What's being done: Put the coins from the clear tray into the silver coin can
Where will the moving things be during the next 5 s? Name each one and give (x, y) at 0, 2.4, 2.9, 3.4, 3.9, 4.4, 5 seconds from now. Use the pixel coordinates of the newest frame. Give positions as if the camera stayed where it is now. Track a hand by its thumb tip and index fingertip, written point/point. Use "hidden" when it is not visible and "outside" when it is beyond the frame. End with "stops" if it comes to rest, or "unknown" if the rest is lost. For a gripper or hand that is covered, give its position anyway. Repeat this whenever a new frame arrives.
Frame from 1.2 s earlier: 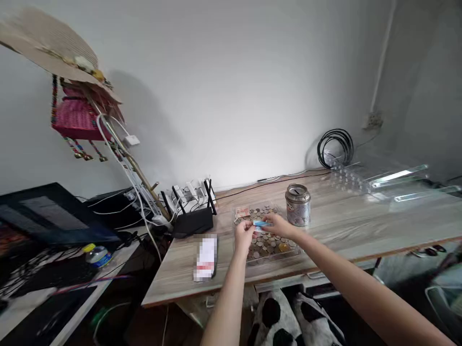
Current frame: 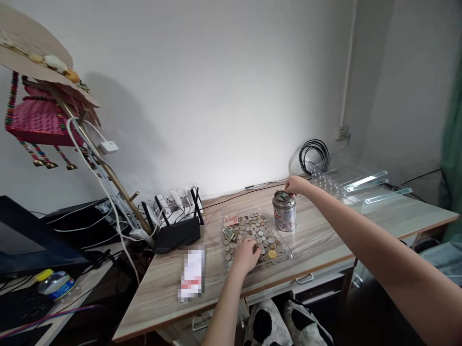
dark green banknote: (229, 234) (229, 234) (229, 234) (229, 234) (229, 234) (229, 234) (240, 234)
left hand: (260, 248)/(259, 248) (258, 248)/(259, 247) (258, 247)/(258, 246) (259, 247)/(258, 246) (259, 247)/(258, 246) (258, 246)/(257, 242) (231, 229)/(230, 228)
right hand: (289, 193)/(288, 195) (283, 194)/(283, 195) (274, 196)/(278, 194) (283, 199)/(280, 189) (283, 202)/(281, 195) (282, 203)/(282, 201) (270, 224)/(265, 218)

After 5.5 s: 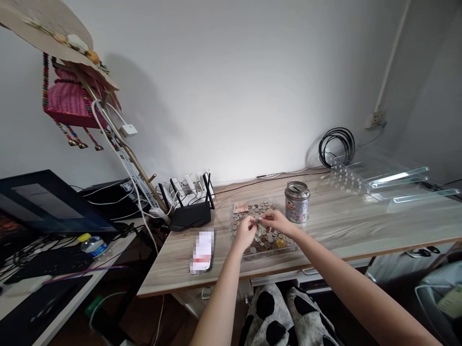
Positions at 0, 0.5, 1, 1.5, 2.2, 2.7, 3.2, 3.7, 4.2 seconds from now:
dark green banknote: (258, 222) (261, 228) (260, 232) (260, 227) (296, 185) (293, 187) hidden hidden hidden
left hand: (259, 226)/(258, 224) (260, 227)/(259, 235) (265, 233)/(263, 239) (261, 227)/(261, 237) (261, 231)/(263, 236) stops
right hand: (259, 221)/(259, 224) (263, 224)/(259, 222) (259, 230)/(262, 231) (259, 228)/(260, 230) (299, 185)/(297, 185) (298, 187)/(295, 183) unknown

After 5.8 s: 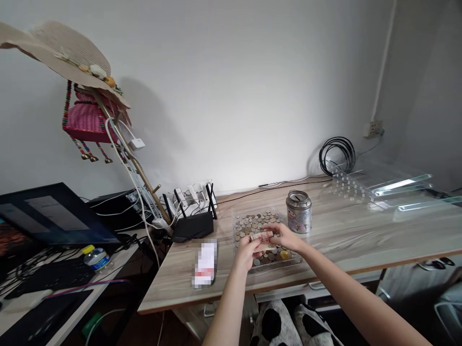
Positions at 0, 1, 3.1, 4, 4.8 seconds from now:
pink-orange banknote: (261, 236) (264, 244) (301, 194) (302, 194) (266, 226)
left hand: (262, 237)/(261, 237) (266, 239)/(265, 246) (266, 243)/(268, 244) (267, 241)/(268, 245) (268, 231)/(269, 230)
right hand: (270, 239)/(260, 232) (271, 242)/(266, 242) (293, 195)/(295, 192) (293, 193)/(300, 194) (269, 233)/(270, 233)

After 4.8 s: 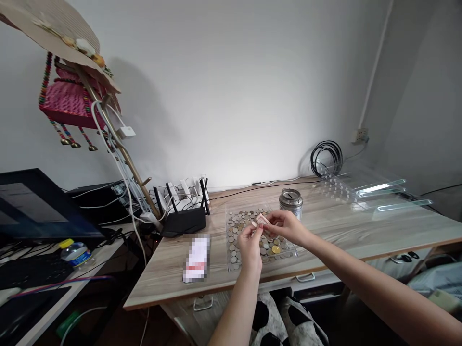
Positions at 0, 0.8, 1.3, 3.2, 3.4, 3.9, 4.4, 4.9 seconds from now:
pink-orange banknote: (261, 221) (261, 223) (289, 192) hidden (291, 192) hidden hidden hidden
left hand: (263, 226)/(264, 225) (262, 223)/(263, 224) (259, 237)/(261, 235) (258, 240)/(261, 238) (259, 241)/(262, 238) stops
right hand: (264, 227)/(264, 228) (265, 225)/(263, 229) (291, 194)/(294, 193) (284, 193)/(285, 192) (292, 194)/(291, 190) (292, 195)/(287, 189) (296, 193)/(291, 190) (292, 192)/(290, 196)

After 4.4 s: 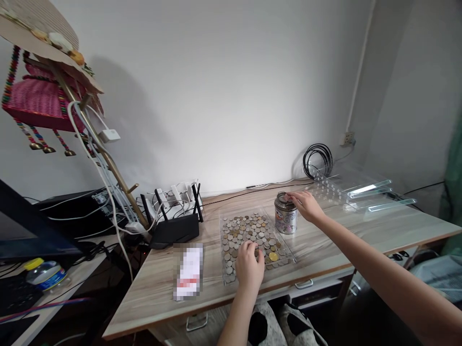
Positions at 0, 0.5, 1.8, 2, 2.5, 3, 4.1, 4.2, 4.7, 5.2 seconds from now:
left hand: (258, 251)/(260, 248) (258, 251)/(260, 248) (249, 251)/(249, 241) (253, 250)/(253, 248) (257, 256)/(252, 247) (256, 244)/(257, 244) (253, 240)/(251, 235) (254, 238)/(253, 235) (256, 231)/(258, 239) (257, 241)/(256, 234)
right hand: (293, 198)/(287, 194) (288, 196)/(286, 200) (255, 252)/(250, 236) (261, 257)/(252, 244) (264, 262)/(258, 254) (267, 266)/(263, 263) (282, 197)/(281, 198) (289, 196)/(289, 197) (260, 231)/(256, 230) (290, 197)/(286, 196)

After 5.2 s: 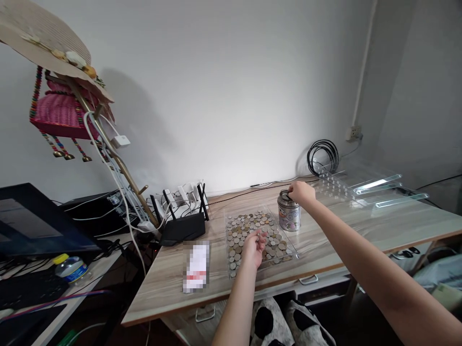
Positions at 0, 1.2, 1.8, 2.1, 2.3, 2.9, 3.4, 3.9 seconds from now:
left hand: (261, 237)/(260, 231) (261, 234)/(263, 229) (254, 224)/(265, 226) (254, 212)/(256, 210) (249, 214)/(248, 210) (252, 231)/(250, 226) (240, 222)/(242, 218) (245, 221)/(247, 218)
right hand: (292, 194)/(289, 193) (291, 194)/(287, 194) (263, 239)/(261, 240) (287, 194)/(285, 195) (289, 194)/(287, 195) (282, 205)/(292, 188) (246, 229)/(241, 213) (259, 262)/(239, 245)

